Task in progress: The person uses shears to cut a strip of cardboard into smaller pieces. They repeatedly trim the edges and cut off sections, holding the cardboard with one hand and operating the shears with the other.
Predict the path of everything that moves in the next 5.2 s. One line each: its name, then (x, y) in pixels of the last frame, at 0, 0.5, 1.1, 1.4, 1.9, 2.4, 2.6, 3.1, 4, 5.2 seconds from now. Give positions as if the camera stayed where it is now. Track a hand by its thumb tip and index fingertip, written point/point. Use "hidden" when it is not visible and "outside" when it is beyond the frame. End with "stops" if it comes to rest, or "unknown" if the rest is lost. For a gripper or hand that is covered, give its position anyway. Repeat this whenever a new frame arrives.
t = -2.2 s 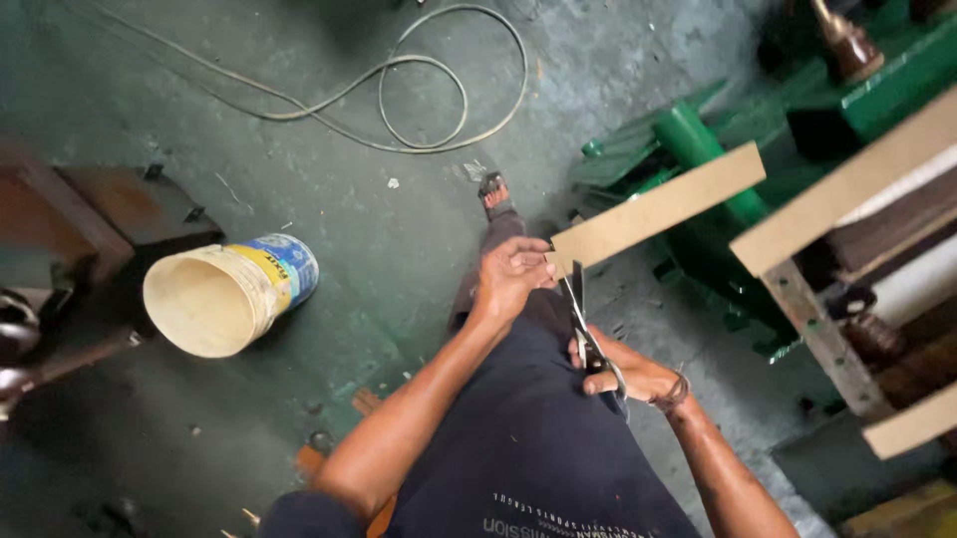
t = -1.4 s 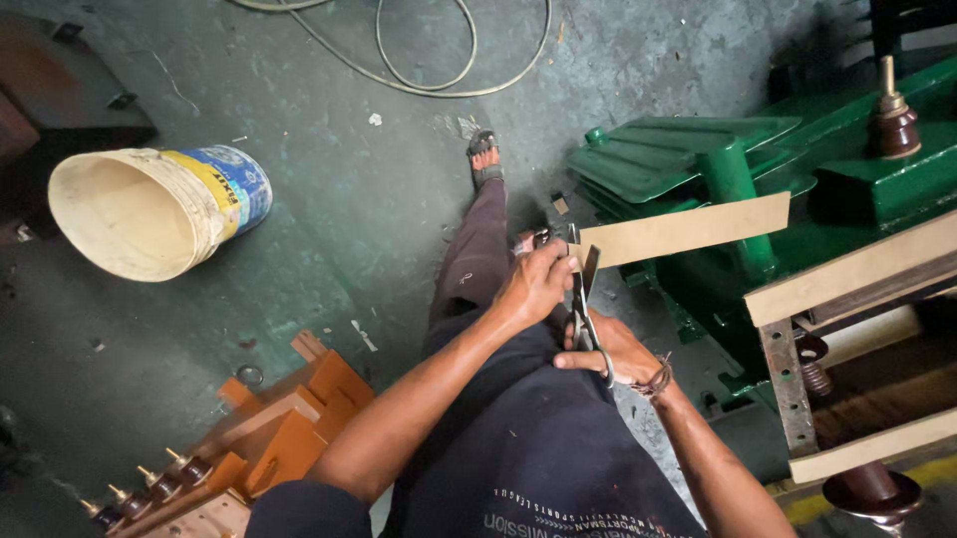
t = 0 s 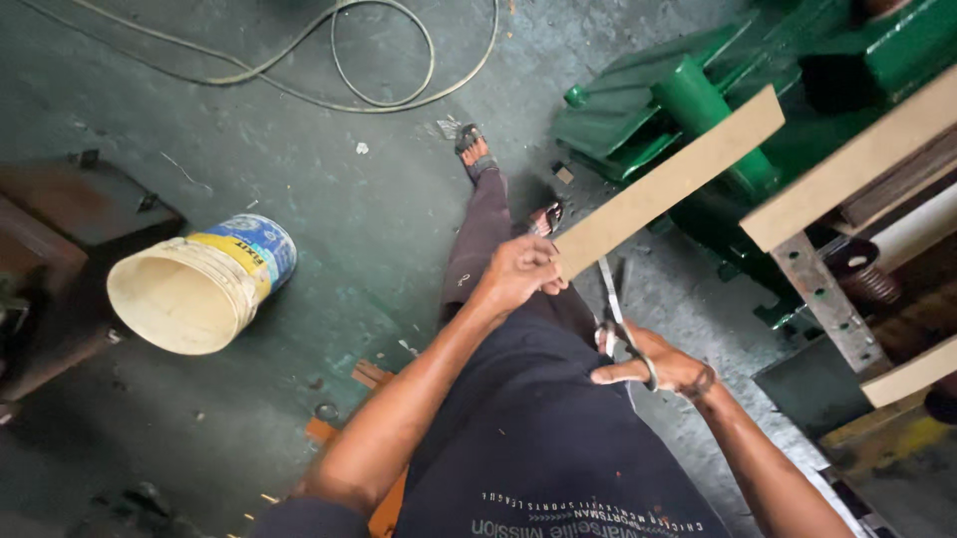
tan cardboard strip: (668, 184) (684, 203) (678, 218) (682, 216) (654, 207) (657, 205) (668, 203) (641, 201) (650, 177) (675, 184)
metal shears: (616, 317) (615, 386) (598, 375) (597, 371) (581, 365) (577, 357) (569, 359) (645, 254) (580, 300) (692, 267)
left hand: (557, 264)/(557, 255) (598, 320)/(598, 324) (612, 325)/(599, 321) (607, 324)/(595, 322) (591, 320)/(582, 319) (590, 321)/(577, 322) (595, 294)/(584, 302) (550, 279)/(546, 285) (548, 253)/(549, 253) (582, 272)/(583, 274)
right hand: (595, 377)/(600, 347) (589, 428)/(591, 392) (562, 414)/(578, 393) (567, 393)/(578, 381) (545, 389)/(565, 393) (534, 382)/(556, 371) (535, 409)/(545, 374) (578, 261)/(599, 259) (575, 366)/(587, 341) (629, 298)/(637, 293)

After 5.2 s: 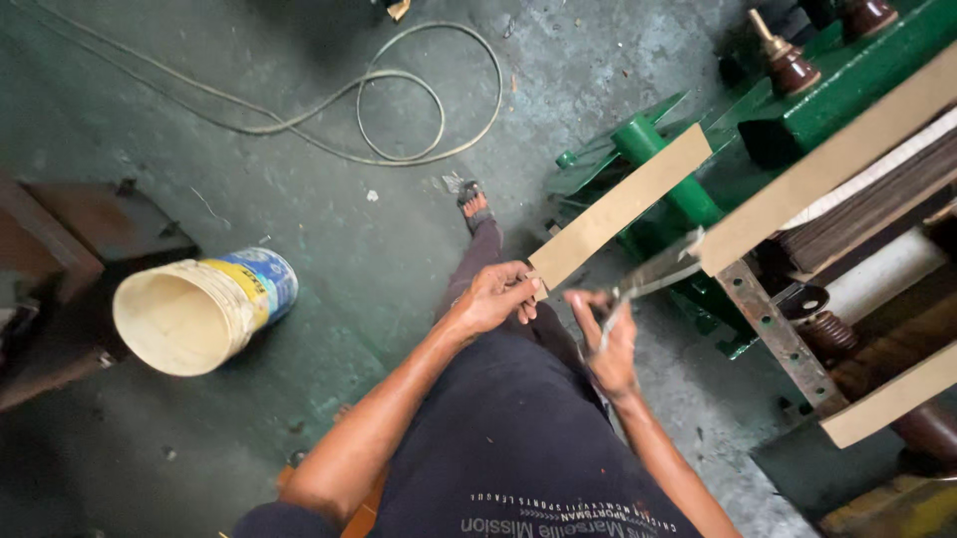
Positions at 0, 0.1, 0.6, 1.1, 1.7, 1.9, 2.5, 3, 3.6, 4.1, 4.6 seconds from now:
tan cardboard strip: (619, 209) (620, 212) (616, 229) (584, 225) (544, 224) (514, 237) (520, 211) (498, 227) (471, 247) (455, 250) (452, 257)
metal shears: (636, 284) (630, 262) (628, 307) (545, 379) (535, 360) (591, 321) (480, 334) (444, 289) (425, 294) (414, 293) (423, 296)
left hand: (537, 284)/(540, 288) (536, 295)/(535, 304) (577, 286)/(584, 287) (538, 285)/(547, 285) (562, 225)/(575, 221) (521, 246)/(542, 236) (514, 210)/(521, 208) (497, 228)/(497, 222) (478, 255)/(477, 252) (464, 261)/(463, 255) (460, 273)/(460, 267)
right hand: (579, 310)/(587, 307) (567, 279)/(582, 279) (560, 324)/(593, 324) (494, 326)/(505, 340) (484, 313)/(502, 325) (523, 271)/(545, 289) (407, 325)/(454, 329) (388, 296)/(415, 298) (374, 289)/(399, 294) (379, 284)/(388, 298) (391, 284)/(392, 300)

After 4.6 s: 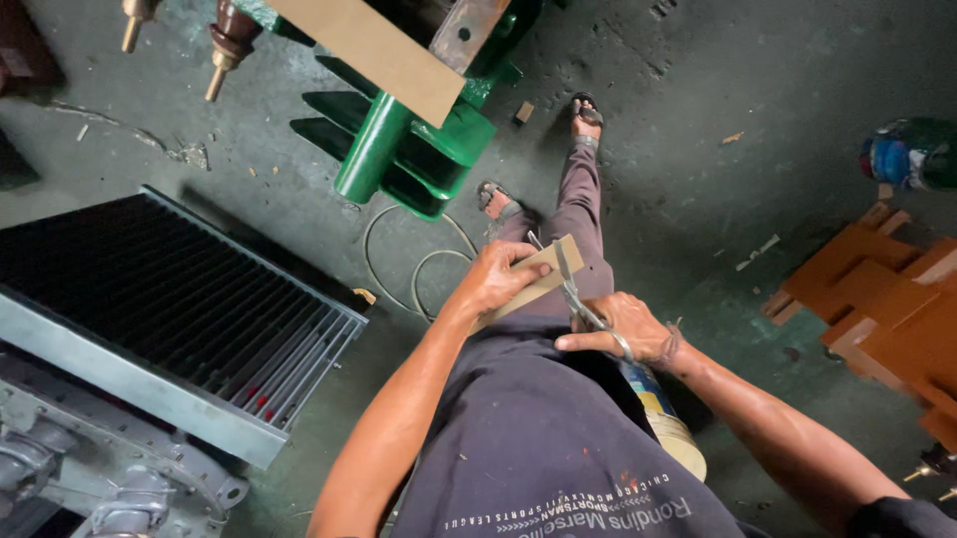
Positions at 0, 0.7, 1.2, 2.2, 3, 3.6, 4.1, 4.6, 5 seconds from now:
tan cardboard strip: (531, 279) (529, 285) (541, 299) (571, 313) (686, 322) (681, 299) (676, 310) (672, 309) (697, 306)
metal shears: (579, 305) (573, 294) (610, 251) (785, 273) (827, 340) (836, 329) (831, 331) (832, 346) (844, 335)
left hand: (546, 271)/(543, 265) (550, 270)/(548, 263) (564, 294)/(561, 278) (643, 314)/(613, 250) (792, 315)/(760, 288) (797, 286)/(785, 273) (780, 293)/(772, 276) (740, 310)/(740, 291) (759, 331)/(760, 308)
right hand: (563, 348)/(588, 334) (559, 344)/(585, 326) (570, 310)/(581, 296) (731, 377)/(735, 300) (835, 450)/(778, 345) (810, 398)/(815, 365) (799, 395)/(812, 365) (843, 439)/(784, 353) (877, 432)/(835, 349)

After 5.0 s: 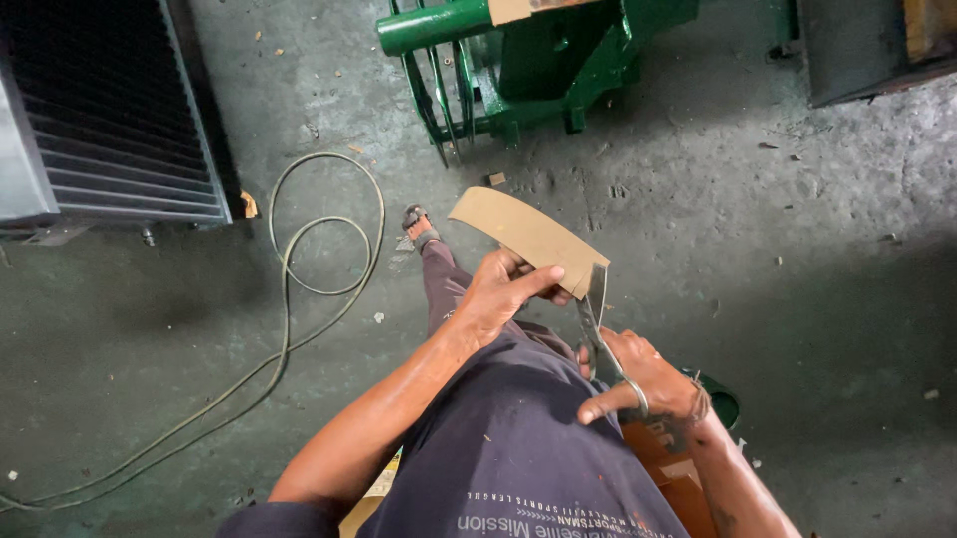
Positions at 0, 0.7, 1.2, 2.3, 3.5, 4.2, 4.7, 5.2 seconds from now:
tan cardboard strip: (531, 235) (548, 205) (553, 204) (543, 235) (539, 230) (502, 231) (405, 10) (416, 62)
metal shears: (598, 344) (583, 337) (579, 338) (670, 267) (585, 315) (592, 195) (593, 191) (498, 194)
left hand: (557, 273)/(566, 266) (571, 290)/(565, 290) (570, 290)/(567, 292) (565, 260)/(567, 265) (581, 263)/(578, 273) (463, 267)/(477, 258) (369, 94)/(385, 81) (401, 155)/(393, 128)
right hand: (580, 422)/(587, 362) (546, 387)/(572, 352) (543, 378)/(565, 358) (570, 322)/(608, 290) (556, 384)/(556, 316) (539, 207)/(546, 209) (543, 207)/(545, 218) (498, 238)/(504, 223)

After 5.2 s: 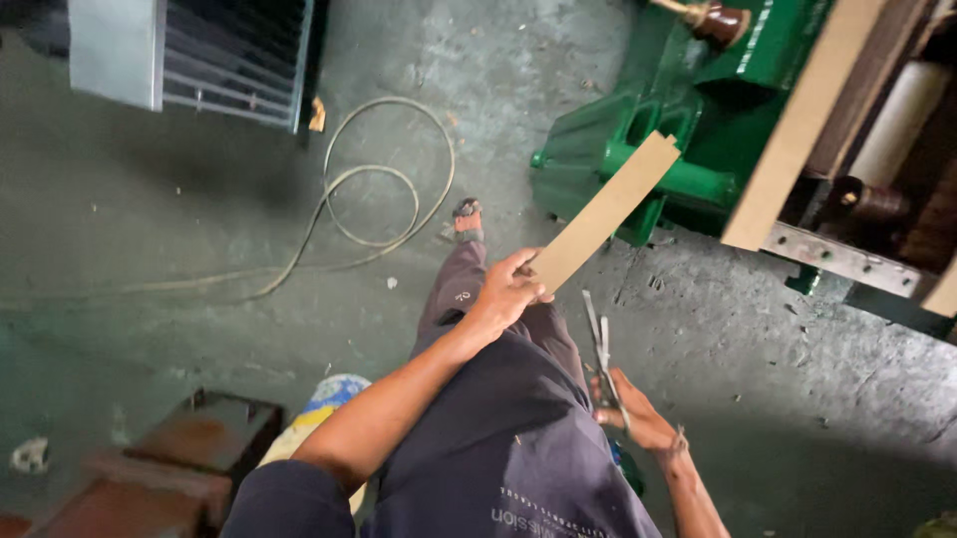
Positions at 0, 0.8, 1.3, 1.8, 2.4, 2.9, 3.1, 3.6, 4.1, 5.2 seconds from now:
tan cardboard strip: (603, 215) (636, 220) (643, 216) (649, 217) (648, 210) (653, 213) (651, 223) (648, 242) (648, 244) (631, 239)
metal shears: (604, 366) (628, 327) (639, 317) (641, 320) (637, 319) (637, 320) (660, 343) (633, 392) (627, 391) (624, 374)
left hand: (542, 288)/(546, 254) (579, 302)/(562, 281) (590, 293)/(577, 284) (601, 292)/(600, 290) (596, 295)/(599, 296) (602, 299)/(600, 299) (605, 309)/(597, 301) (618, 341)/(614, 340) (621, 339)/(619, 343) (612, 336)/(601, 341)
right hand: (591, 416)/(594, 386) (642, 377)/(628, 349) (657, 374)/(651, 335) (667, 380)/(648, 339) (643, 366)/(658, 339) (646, 375)/(658, 339) (680, 399)/(667, 362) (620, 442)/(618, 408) (602, 427)/(614, 408) (608, 402)/(608, 394)

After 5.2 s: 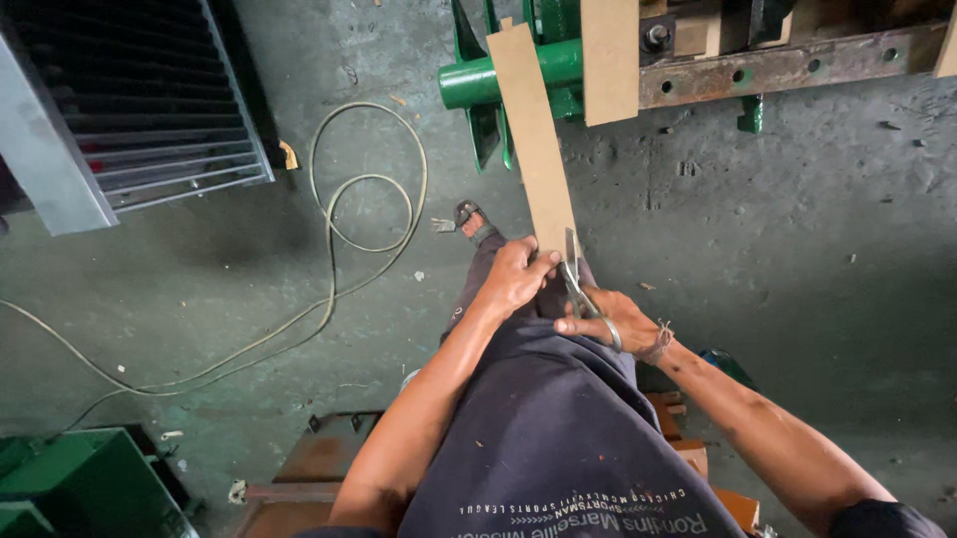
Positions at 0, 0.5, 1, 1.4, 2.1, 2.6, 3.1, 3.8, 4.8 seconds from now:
tan cardboard strip: (534, 142) (534, 152) (525, 150) (513, 144) (511, 131) (511, 126) (512, 128) (512, 132) (406, 174)
metal shears: (577, 290) (573, 289) (589, 295) (558, 272) (552, 258) (550, 248) (554, 249) (546, 170) (619, 187)
left hand: (556, 254)/(550, 263) (552, 265)/(553, 267) (523, 257)/(526, 264) (498, 251)/(505, 258) (496, 247)/(506, 251) (506, 241)/(514, 253) (514, 244)/(521, 253) (517, 248)/(522, 249) (404, 199)/(408, 160)
right hand: (559, 326)/(574, 316) (553, 328)/(575, 319) (590, 364)/(586, 329) (584, 324)/(578, 304) (582, 309)/(590, 275) (569, 296)/(593, 260) (575, 297)/(590, 264) (531, 215)/(541, 213) (543, 252)/(569, 231)

